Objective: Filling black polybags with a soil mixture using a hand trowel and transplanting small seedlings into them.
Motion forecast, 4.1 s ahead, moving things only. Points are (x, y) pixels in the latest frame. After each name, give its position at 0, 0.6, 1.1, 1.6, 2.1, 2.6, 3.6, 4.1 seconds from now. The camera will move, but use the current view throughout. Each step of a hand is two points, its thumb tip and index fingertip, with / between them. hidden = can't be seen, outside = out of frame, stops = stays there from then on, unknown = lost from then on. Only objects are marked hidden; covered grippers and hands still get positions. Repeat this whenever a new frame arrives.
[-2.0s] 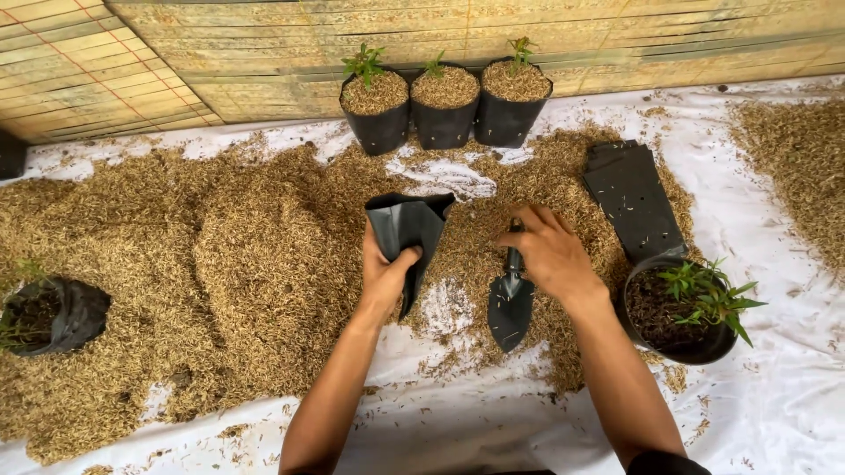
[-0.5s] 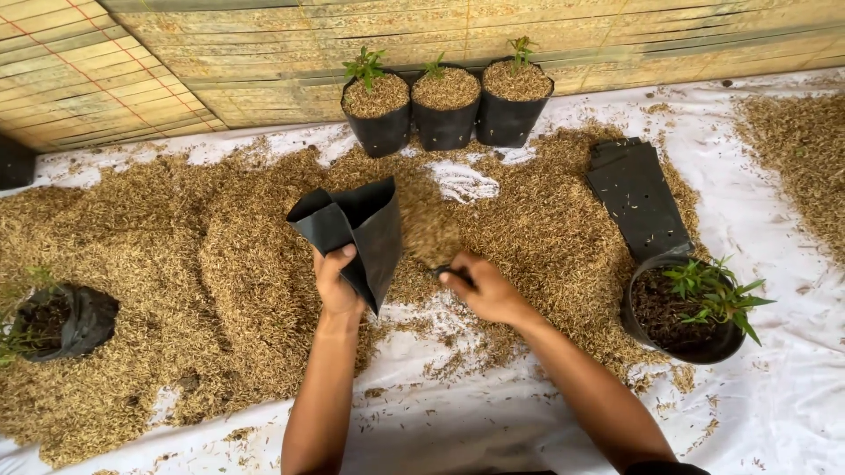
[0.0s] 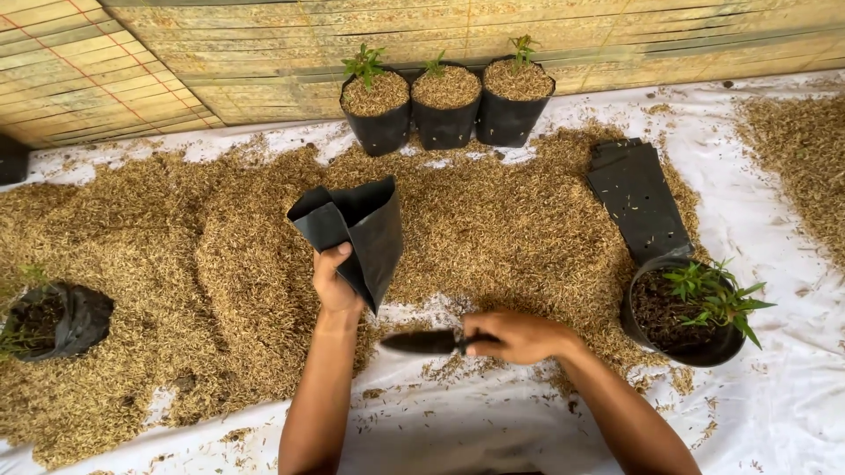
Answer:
black plastic polybag: (357, 237) (358, 234) (373, 235) (372, 233) (365, 233) (369, 231) (403, 237) (410, 241)
black hand trowel: (442, 342) (518, 367) (529, 267) (492, 284) (543, 218) (538, 185) (452, 180) (481, 178)
left hand: (351, 240)/(341, 199) (348, 243)/(351, 216) (365, 241)/(359, 204) (364, 235)/(356, 198) (361, 233)/(350, 195) (363, 234)/(351, 196) (414, 235)/(393, 217) (416, 252)/(401, 219)
right hand: (485, 350)/(474, 348) (548, 376)/(549, 375) (553, 308)/(547, 302) (520, 306)/(509, 295) (563, 241)/(565, 234) (568, 212)/(557, 206) (466, 191)/(458, 183) (487, 189)/(482, 178)

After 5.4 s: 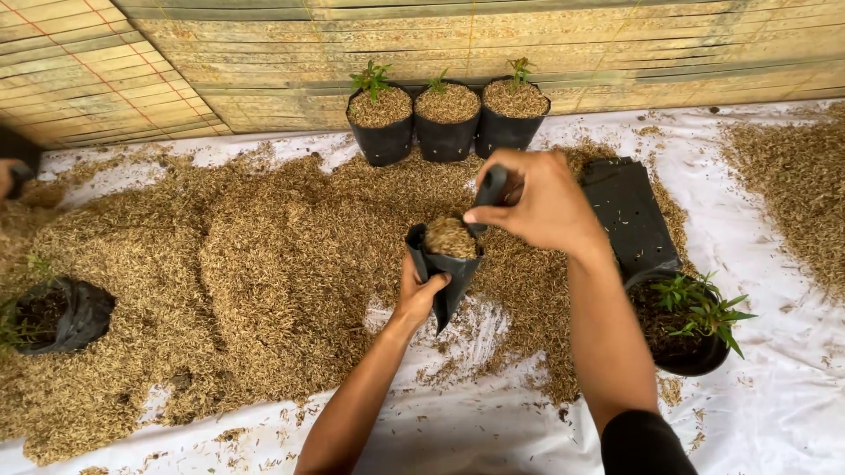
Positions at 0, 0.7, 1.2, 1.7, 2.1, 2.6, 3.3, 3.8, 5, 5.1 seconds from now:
black plastic polybag: (445, 270) (456, 290) (443, 292) (440, 303) (445, 294) (439, 300) (440, 293) stops
black hand trowel: (477, 215) (484, 258) (472, 310) (459, 287) (464, 287) (454, 284) (456, 277) (462, 289) (456, 282) (454, 276)
left hand: (455, 278)/(436, 247) (443, 272)/(440, 236) (433, 259)/(432, 262) (427, 262)/(439, 263) (405, 271)/(417, 272) (423, 271)/(432, 272) (428, 265)/(432, 267) (417, 275)/(419, 270) (427, 276)/(425, 267) (423, 276)/(418, 267)
right hand: (479, 217)/(479, 194) (500, 268)/(482, 258) (488, 315)/(464, 318) (482, 297)/(442, 295) (501, 304)/(456, 305) (485, 292)/(441, 294) (489, 282)/(444, 285) (492, 299)/(446, 299) (468, 297)/(432, 280) (467, 294)/(438, 281)

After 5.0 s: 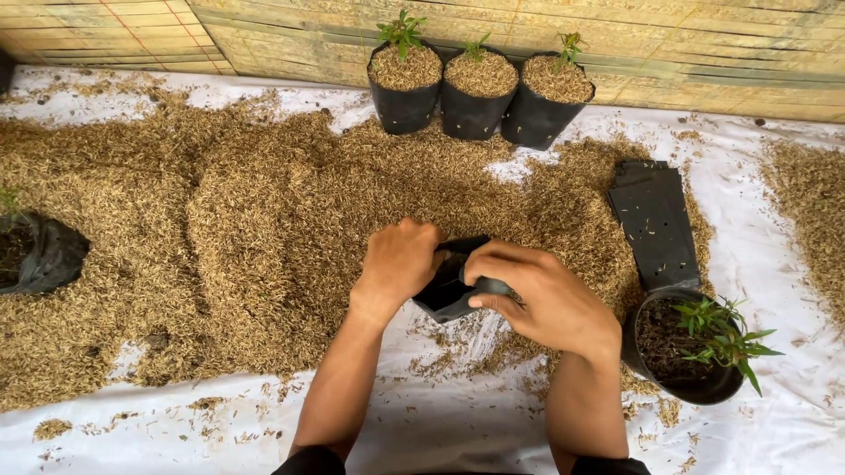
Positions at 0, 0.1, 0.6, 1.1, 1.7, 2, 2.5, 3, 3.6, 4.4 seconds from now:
black hand trowel: (475, 281) (476, 275) (468, 271) (471, 264) (471, 270) (469, 280) (474, 275) (471, 294) (564, 195) (443, 172)
left hand: (435, 263)/(434, 253) (431, 263)/(426, 252) (430, 261)/(427, 251) (419, 275)/(420, 254) (435, 316)/(443, 305) (432, 315)/(437, 313) (438, 270)/(436, 243) (443, 248)/(436, 251) (410, 216)/(419, 218) (414, 229)/(400, 209)
right hand: (485, 299)/(449, 276) (487, 297)/(457, 279) (470, 286)/(456, 278) (478, 281)/(459, 269) (477, 285)/(469, 268) (478, 297)/(468, 279) (488, 291)/(463, 281) (486, 309)/(461, 301) (583, 179)/(594, 180) (457, 180)/(448, 168)

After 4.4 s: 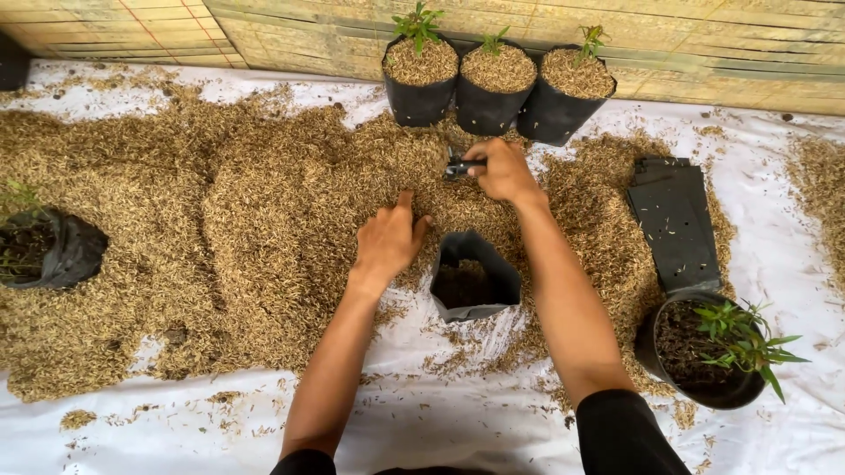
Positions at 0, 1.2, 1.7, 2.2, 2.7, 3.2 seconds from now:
black hand trowel: (457, 166) (543, 274) (519, 275) (487, 289) (483, 274) (496, 280)
left hand: (428, 225)/(414, 204) (461, 324)/(473, 302) (454, 253)/(455, 236) (456, 244)/(461, 239) (447, 251)/(455, 248) (467, 248)/(474, 249)
right hand: (472, 175)/(462, 163) (577, 284)/(580, 275) (525, 287)/(521, 274) (495, 303)/(475, 295) (490, 289)/(471, 285) (507, 299)/(487, 288)

